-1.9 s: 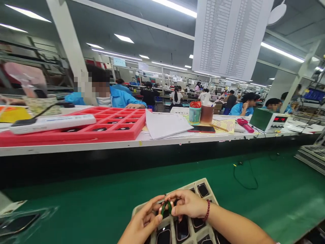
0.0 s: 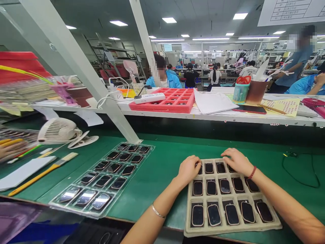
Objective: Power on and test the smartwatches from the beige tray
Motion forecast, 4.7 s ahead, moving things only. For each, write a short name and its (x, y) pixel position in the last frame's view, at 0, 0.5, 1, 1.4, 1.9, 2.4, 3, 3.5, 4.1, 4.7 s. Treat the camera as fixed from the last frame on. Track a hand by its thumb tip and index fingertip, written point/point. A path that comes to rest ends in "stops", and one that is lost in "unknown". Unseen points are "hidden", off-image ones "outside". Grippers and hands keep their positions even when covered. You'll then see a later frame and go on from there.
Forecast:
gold-rimmed black smartwatch: (220, 167) (220, 167) (220, 167) (222, 168) (209, 159) (213, 160) (212, 162) stops
gold-rimmed black smartwatch: (232, 168) (232, 168) (232, 168) (233, 167) (227, 162) (224, 161) (224, 163) stops
left hand: (200, 163)/(201, 165) (201, 163)/(202, 163) (202, 162)/(204, 162) (224, 171)/(223, 167) (213, 158)/(213, 155) (215, 159)/(214, 151) (213, 167)/(215, 157) (215, 161)/(217, 160) (216, 160)/(216, 159) (217, 163)/(217, 161)

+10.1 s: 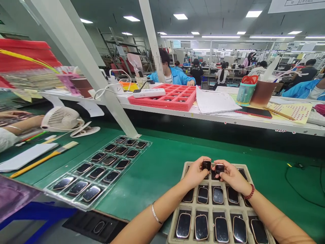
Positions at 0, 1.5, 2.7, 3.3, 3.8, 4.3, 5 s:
right hand: (218, 173)/(214, 163) (219, 173)/(215, 164) (220, 168)/(215, 166) (218, 172)/(215, 167) (219, 173)/(215, 165) (218, 175)/(216, 167) (220, 169)/(218, 169)

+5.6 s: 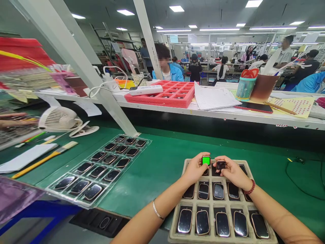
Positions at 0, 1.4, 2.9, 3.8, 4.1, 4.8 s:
gold-rimmed black smartwatch: (206, 161) (209, 160) (210, 164) (209, 164) (210, 164) (231, 240)
left hand: (209, 166)/(211, 155) (213, 170)/(212, 155) (211, 171)/(215, 160) (212, 169)/(215, 160) (210, 168)/(214, 159) outside
right hand: (220, 171)/(215, 161) (221, 166)/(220, 154) (220, 169)/(217, 163) (219, 168)/(217, 164) (220, 169)/(217, 164) (225, 159)/(218, 155)

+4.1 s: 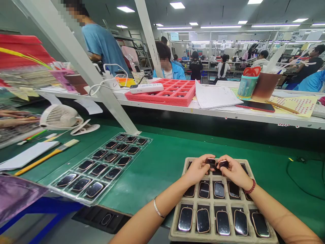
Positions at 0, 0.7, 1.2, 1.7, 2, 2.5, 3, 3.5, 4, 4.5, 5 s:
gold-rimmed black smartwatch: (211, 163) (234, 242) (206, 154) (209, 161) (210, 163) (181, 200) (201, 169) (208, 164) (209, 160) (214, 163) (214, 163)
gold-rimmed black smartwatch: (223, 165) (223, 163) (242, 240) (229, 208) (226, 174) (271, 215) (236, 170) (223, 165) stops
left hand: (211, 167)/(215, 158) outside (207, 168)/(210, 150) (213, 165)/(213, 156) (213, 167)/(215, 157) (169, 226)/(192, 179) (201, 188)/(207, 158) (211, 169)/(213, 160) (212, 165)/(213, 154) (214, 166)/(215, 155) (214, 166)/(215, 157)
right hand: (220, 168)/(218, 163) (226, 158)/(218, 154) outside/(226, 219) (235, 200)/(213, 188) (224, 176)/(218, 166) (267, 222)/(241, 186) (240, 183)/(230, 164) (221, 165)/(217, 157) (222, 166)/(218, 154) (222, 168)/(217, 159) (222, 167)/(217, 159)

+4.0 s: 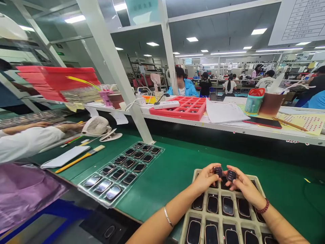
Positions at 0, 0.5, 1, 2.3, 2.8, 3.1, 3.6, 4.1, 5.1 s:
gold-rimmed black smartwatch: (218, 172) (223, 174) (223, 175) (219, 176) (227, 182) stops
gold-rimmed black smartwatch: (231, 176) (229, 176) (229, 176) (238, 176) (240, 185) (240, 185) (240, 185) hidden hidden
gold-rimmed black smartwatch: (198, 202) (198, 202) (198, 202) (198, 202) (198, 202) (200, 201) (219, 171) (223, 178) (221, 179)
gold-rimmed black smartwatch: (253, 184) (253, 184) (253, 184) (253, 184) (253, 184) (248, 178) (240, 177) (234, 180) (236, 182)
left hand: (221, 177)/(221, 166) (223, 178)/(224, 168) (223, 178)/(224, 170) (221, 173)/(222, 173) (210, 183)/(211, 184) (196, 206)/(198, 198) (223, 173)/(224, 167) (223, 177)/(225, 169) (226, 181)/(226, 175)
right hand: (231, 179)/(227, 167) (231, 180)/(226, 171) (231, 180)/(225, 171) (236, 173)/(234, 174) (257, 185)/(255, 182) (246, 184)/(248, 182) (238, 178)/(235, 170) (238, 184)/(231, 173) (234, 183)/(230, 177)

